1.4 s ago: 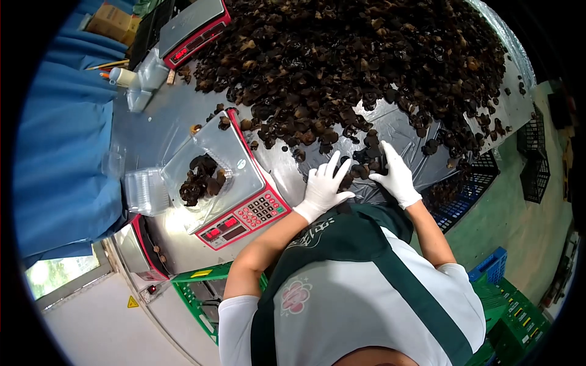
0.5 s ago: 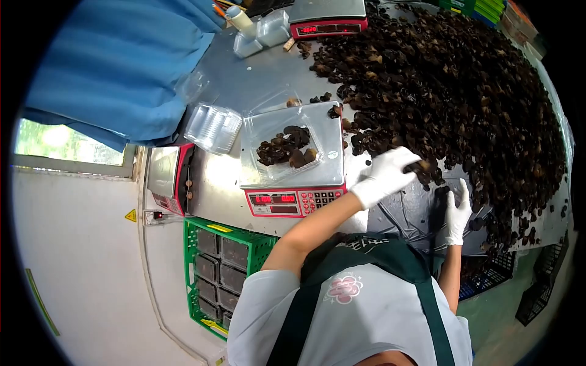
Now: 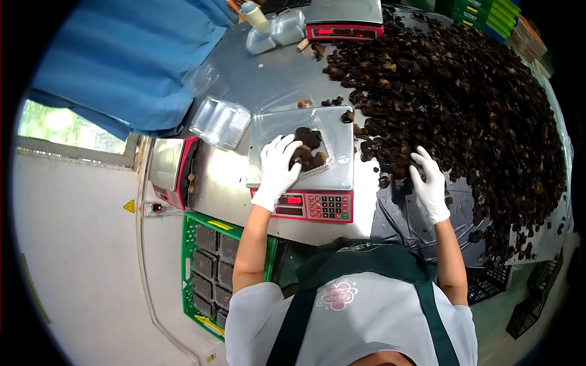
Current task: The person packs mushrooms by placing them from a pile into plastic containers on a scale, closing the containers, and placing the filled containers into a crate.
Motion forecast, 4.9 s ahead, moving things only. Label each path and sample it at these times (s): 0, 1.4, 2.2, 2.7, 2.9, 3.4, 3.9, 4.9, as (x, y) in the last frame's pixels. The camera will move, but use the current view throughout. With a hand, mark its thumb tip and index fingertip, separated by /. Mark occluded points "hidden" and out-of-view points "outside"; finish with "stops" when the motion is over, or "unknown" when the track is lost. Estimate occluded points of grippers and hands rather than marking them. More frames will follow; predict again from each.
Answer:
clear plastic clamshell container: (299, 144) (299, 144) (300, 146) (298, 152) (300, 150) (296, 148) (312, 200) (245, 240)
left hand: (298, 165)/(299, 143) (244, 156)/(243, 148) (246, 114)/(248, 113) (266, 176)/(259, 163) (269, 178)/(264, 169) (271, 179)/(271, 175) (272, 189)/(262, 181) (232, 242)/(245, 215)
right hand: (413, 168)/(414, 156) (324, 142)/(321, 137) (357, 118)/(358, 102) (367, 142)/(367, 133) (332, 158)/(336, 157) (331, 155)/(331, 156) (348, 171)/(346, 170) (310, 230)/(302, 220)

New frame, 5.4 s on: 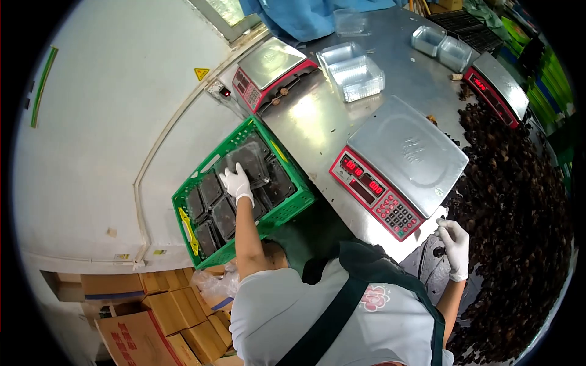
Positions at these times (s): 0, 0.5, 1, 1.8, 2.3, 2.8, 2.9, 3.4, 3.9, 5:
clear plastic clamshell container: hidden hidden (362, 61) (421, 154) stops
left hand: (237, 163)/(227, 169) (366, 87)/(364, 74) (377, 85)/(375, 82) (455, 236)/(465, 224) (457, 290)/(475, 285) (480, 243)/(495, 238) (482, 250)/(502, 242) (442, 295)/(459, 293) (444, 287)/(460, 282) (447, 290)/(461, 284)
right hand: (441, 229)/(438, 224) (468, 250)/(466, 247) (464, 278)/(460, 279) (527, 309)/(528, 317) (518, 270)/(521, 273) (496, 310)/(501, 311) (490, 342)/(491, 346) (475, 325)/(476, 332) (482, 317)/(487, 318) (463, 290)/(469, 291)

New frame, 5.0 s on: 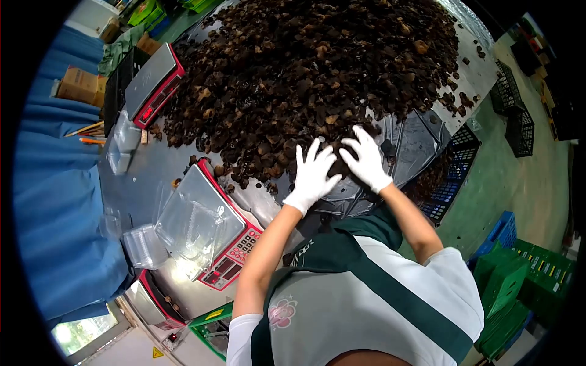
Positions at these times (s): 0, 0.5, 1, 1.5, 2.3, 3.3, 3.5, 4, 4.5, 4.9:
clear plastic clamshell container: (190, 233) (190, 233) (190, 233) (190, 233) (190, 233) (190, 233) (190, 233) (193, 230) (197, 223) (198, 222)
handful of dark mushrooms: hidden (343, 185) (338, 183) (314, 194) (194, 236) (196, 231) (196, 231) (196, 231) hidden hidden
handful of dark mushrooms: hidden hidden hidden hidden hidden (302, 170) (290, 165) (250, 162) (187, 235) hidden
left hand: (338, 178)/(332, 158) (322, 221)/(308, 186) (324, 201)/(315, 165) (313, 201)/(305, 176) (205, 254)/(173, 234) (178, 249)/(169, 247) (175, 252)/(167, 250) (183, 248)/(176, 243) (183, 243)/(181, 236) (166, 259)/(164, 253)
right hand: (342, 153)/(345, 141) (367, 178)/(382, 145) (355, 203)/(350, 159) (314, 206)/(308, 176) (202, 234)/(192, 221) (304, 175)/(296, 166) (294, 174)/(283, 166) (248, 163)/(244, 154) (204, 243)/(190, 244) (270, 157)/(264, 153)

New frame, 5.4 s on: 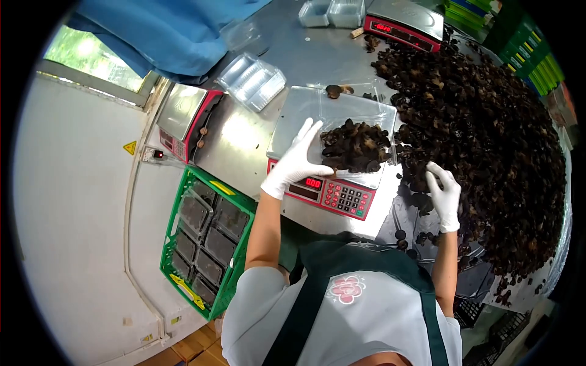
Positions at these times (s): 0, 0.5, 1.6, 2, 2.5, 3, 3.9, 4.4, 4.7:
clear plastic clamshell container: (355, 139) (358, 134) (358, 145) (359, 149) (355, 204) (346, 203) (183, 242) (178, 238) (178, 238)
left hand: (329, 173)/(320, 123) (340, 165)/(320, 127) (322, 168)/(320, 158) (322, 172)/(321, 167) (313, 172)/(314, 166) (313, 171)/(302, 151) (188, 232)/(179, 238) (223, 126)/(215, 119) (261, 89)/(257, 84)
right hand: (430, 174)/(431, 165) (388, 96)/(389, 90) (393, 170)/(394, 168) (391, 175)/(393, 176) (399, 180)/(405, 184) (393, 183)/(393, 183) (386, 204)/(384, 199) (421, 194)/(418, 192) (431, 199)/(429, 197)

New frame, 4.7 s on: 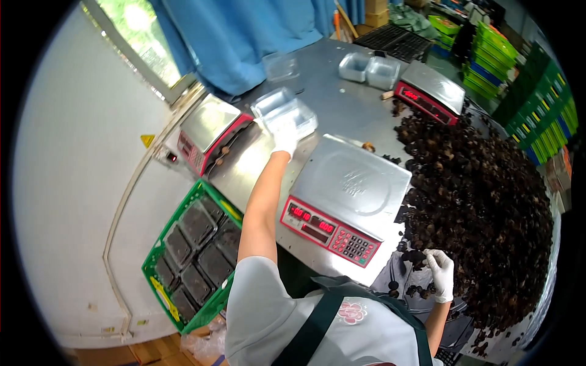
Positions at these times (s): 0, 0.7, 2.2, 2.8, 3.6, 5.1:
clear plastic clamshell container: hidden (353, 165) (356, 188) stops
handful of dark mushrooms: hidden hidden (439, 296) (419, 298) (432, 292) (352, 195)
left hand: (294, 128)/(291, 122) (338, 209)/(336, 196) (419, 296)/(439, 280) (394, 302)/(420, 286) (424, 297)/(447, 283) (413, 267)/(428, 251)
right hand: (428, 255)/(426, 253) (437, 278)/(435, 278) (447, 309)/(456, 306) (419, 312)/(438, 306) (426, 296)/(448, 291) (434, 287)/(441, 283)

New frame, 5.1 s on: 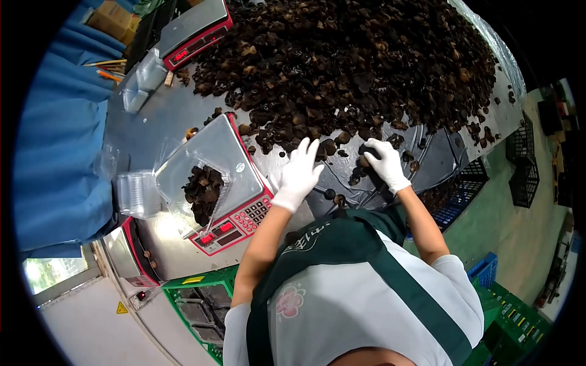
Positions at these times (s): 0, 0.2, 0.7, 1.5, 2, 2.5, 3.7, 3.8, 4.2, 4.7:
handful of dark mushrooms: hidden (314, 145) (365, 169) (324, 165) (320, 167) (318, 163) (292, 166) (292, 164) (193, 192) hidden
left hand: (321, 167)/(316, 141) (324, 156)/(322, 145) (366, 181)/(373, 165) (325, 161)/(331, 156) (313, 164)/(325, 154) (307, 150)/(329, 148) (276, 154)/(288, 143) (273, 158)/(283, 148) (197, 187)/(176, 181) (159, 223)/(149, 218)
right hand: (366, 154)/(368, 144) (382, 157)/(386, 147) (396, 146)/(400, 135) (354, 143)/(360, 126) (358, 87)/(363, 78) (318, 177)/(318, 158) (300, 167)/(294, 159) (305, 158)/(301, 151) (343, 136)/(339, 130) (302, 90)/(305, 72)

